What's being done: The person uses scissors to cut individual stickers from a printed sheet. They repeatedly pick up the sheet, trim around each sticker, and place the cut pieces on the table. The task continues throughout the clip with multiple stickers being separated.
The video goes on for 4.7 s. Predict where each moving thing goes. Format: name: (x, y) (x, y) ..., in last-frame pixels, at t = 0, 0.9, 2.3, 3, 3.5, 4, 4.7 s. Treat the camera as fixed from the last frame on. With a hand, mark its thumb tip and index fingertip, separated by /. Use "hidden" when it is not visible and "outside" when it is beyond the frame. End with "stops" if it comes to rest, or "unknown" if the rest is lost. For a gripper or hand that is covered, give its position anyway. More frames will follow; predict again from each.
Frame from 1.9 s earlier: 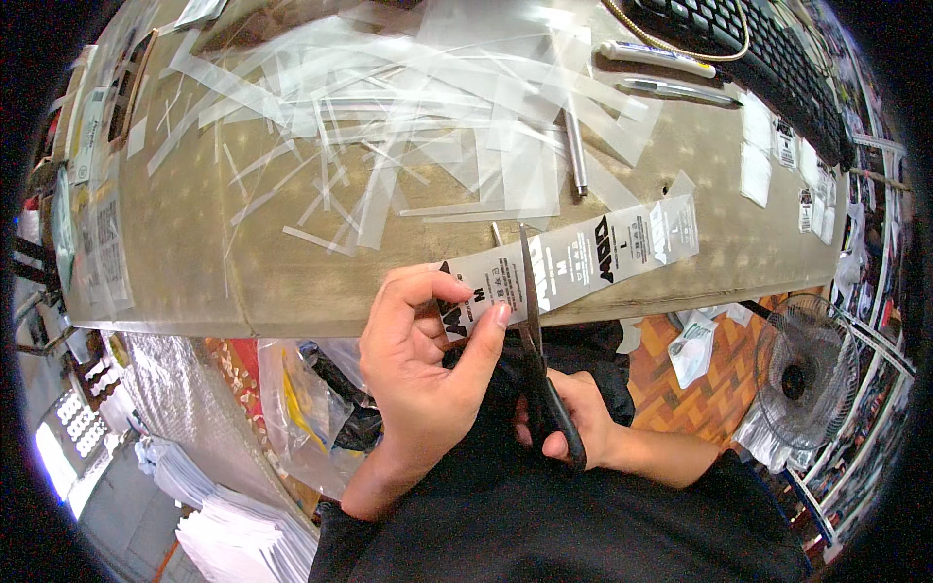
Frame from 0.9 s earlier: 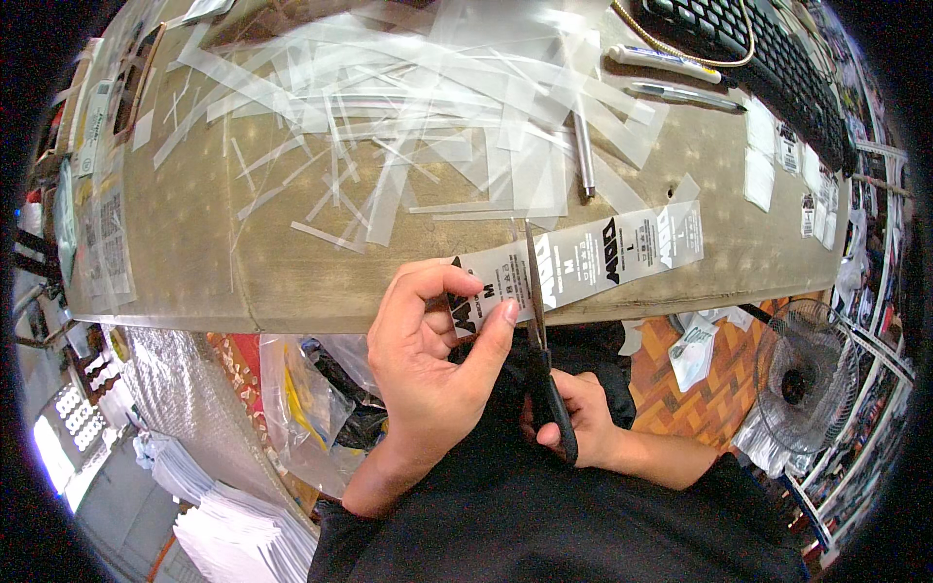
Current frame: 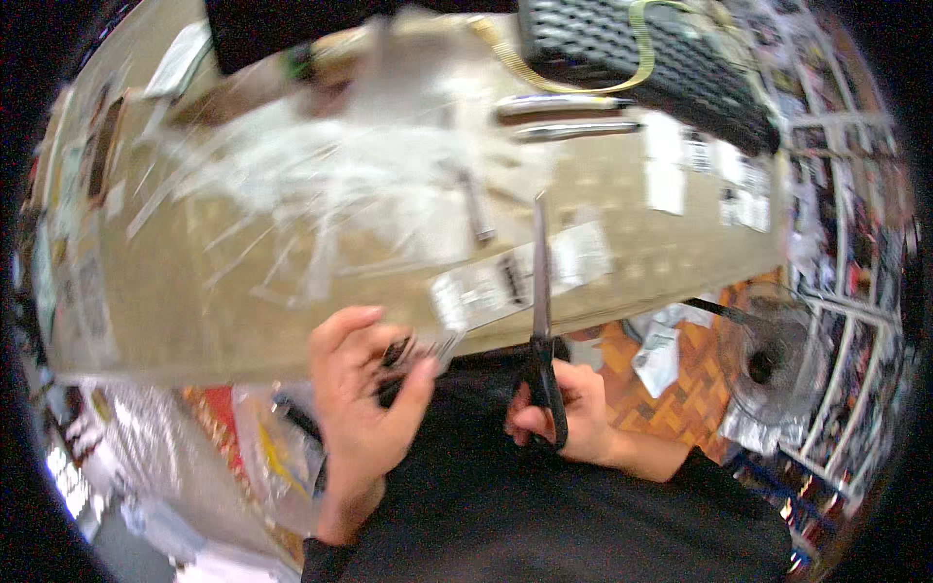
black-handled scissors: (542, 338) (729, 140) (682, 194) (448, 377) (447, 370) (450, 365) (464, 353)
translucent printed sticker strip: (522, 275) (520, 270) (398, 263) (418, 295) (421, 293) (429, 286) (451, 266)
left hand: (427, 361)/(379, 312) (449, 327)/(431, 269) (357, 309)/(347, 278) (389, 335)/(363, 310) (391, 333)/(368, 307) (392, 331)/(368, 303) (381, 332)/(370, 302)
right hand: (508, 417)/(527, 408) (720, 157)/(731, 149) (665, 314)/(626, 288) (459, 467)/(462, 429) (450, 461)/(462, 423) (449, 450)/(467, 422) (460, 428)/(475, 420)

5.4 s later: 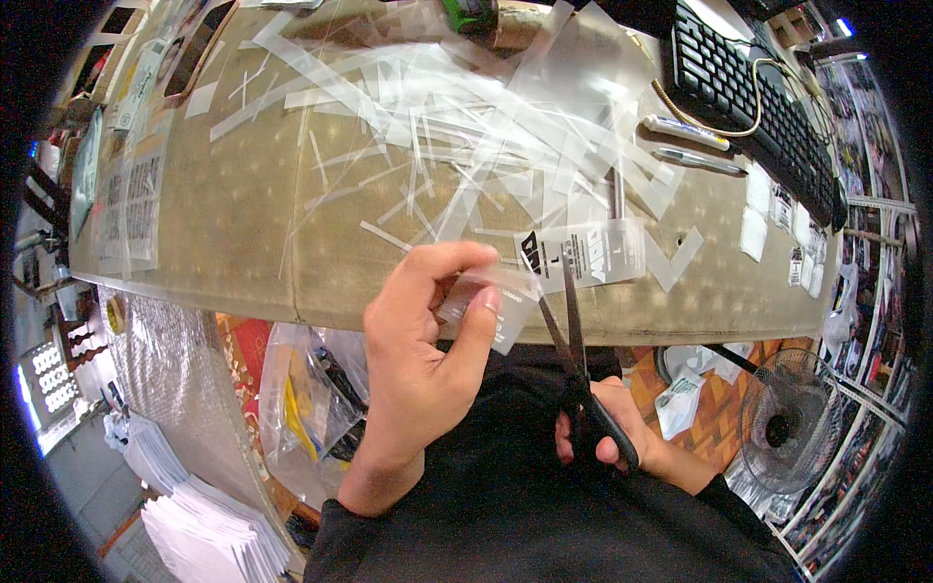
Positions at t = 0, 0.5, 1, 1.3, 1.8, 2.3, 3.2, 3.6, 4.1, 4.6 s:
black-handled scissors: (579, 379) (579, 376) (579, 371) (578, 370) (575, 371) (574, 369) (579, 348) (593, 338) (724, 299) (769, 291)
cut sticker with white M print: (490, 305) (505, 321) (507, 313) (511, 316) (505, 319) (503, 319) (501, 290) (499, 234) (567, 274) (688, 276)
left hand: (483, 288)/(481, 263) (505, 322)/(505, 312) (521, 334)/(524, 305) (511, 344)/(518, 312) (514, 348)/(517, 313) (512, 339)/(519, 309) (507, 308)/(511, 269) (516, 256)/(469, 179) (579, 289)/(516, 190) (663, 334)/(650, 258)
right hand: (602, 456)/(571, 429) (594, 456)/(584, 430) (586, 455)/(591, 424) (586, 453)/(592, 423) (579, 455)/(594, 423) (575, 455)/(597, 425) (568, 424)/(596, 414) (596, 430)/(587, 413) (622, 367)/(632, 338) (708, 306)/(715, 298)

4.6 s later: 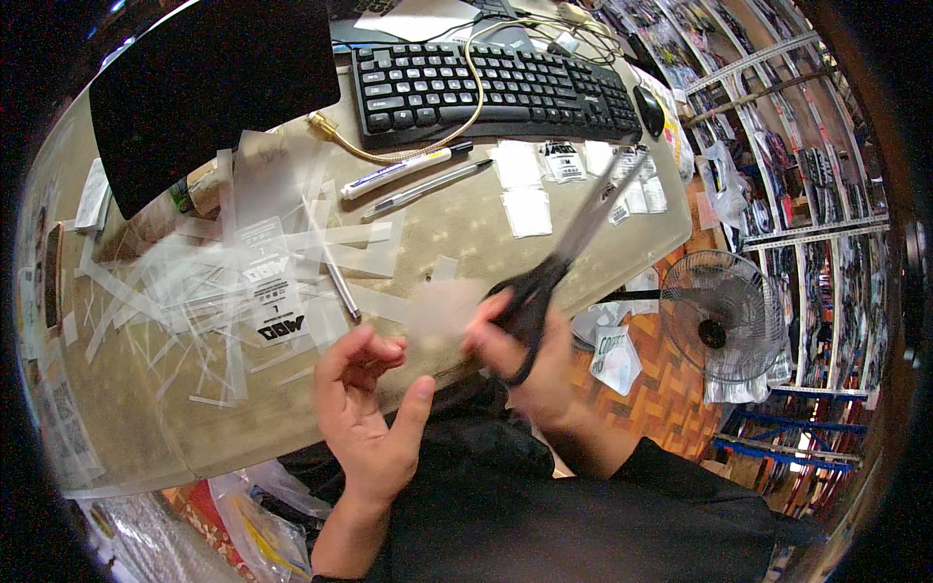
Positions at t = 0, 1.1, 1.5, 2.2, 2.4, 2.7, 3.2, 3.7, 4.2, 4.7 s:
black-handled scissors: (553, 268) (595, 149) (595, 151) (546, 215) (377, 177) (260, 117) (279, 124) (241, 231) (256, 244) (262, 244)
translucent printed sticker strip: (271, 280) (271, 280) (271, 280) (265, 280) (204, 231) (210, 173) (124, 219) (107, 222) (116, 226) (135, 233)
cut sticker with white M print: (446, 309) (545, 158) hidden hidden hidden hidden hidden hidden hidden hidden
left hand: (427, 381)/(363, 332) (454, 500)/(464, 456) (391, 538)/(396, 517) (281, 323)/(255, 289) (230, 296)/(185, 253) (240, 237)/(230, 210) (164, 230)/(148, 191) (146, 216)/(112, 181) (163, 212)/(122, 172) (186, 214)/(146, 173)
right hand: (481, 325)/(493, 310) (564, 170)/(581, 169) (580, 171)/(592, 165) (489, 288)/(497, 268) (337, 257)/(348, 220) (250, 212)/(264, 175) (274, 211)/(286, 217) (254, 311)/(264, 311) (259, 332)/(292, 320) (260, 345)/(290, 319)

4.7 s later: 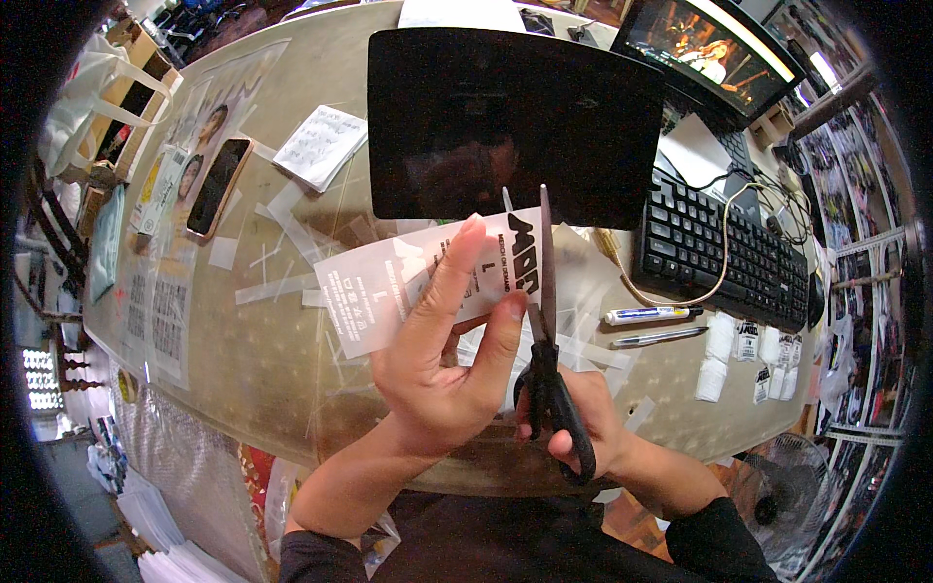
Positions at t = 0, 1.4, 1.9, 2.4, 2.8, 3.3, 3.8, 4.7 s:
black-handled scissors: (545, 347) (541, 341) (542, 341) (549, 343) (549, 341) (548, 337) (545, 335) (556, 324)
left hand: (508, 302)/(473, 229) (514, 311)/(473, 231) (513, 309)/(473, 232) (517, 308)/(478, 228) (519, 310)/(482, 234) (517, 306)/(478, 225) (515, 303)/(476, 224) (506, 301)/(454, 244)
right hand: (534, 448)/(531, 412) (530, 442)/(530, 410) (532, 443)/(528, 409) (553, 444)/(526, 404) (545, 441)/(530, 404) (529, 436)/(530, 408) (521, 433)/(530, 411) (521, 417)/(539, 412)

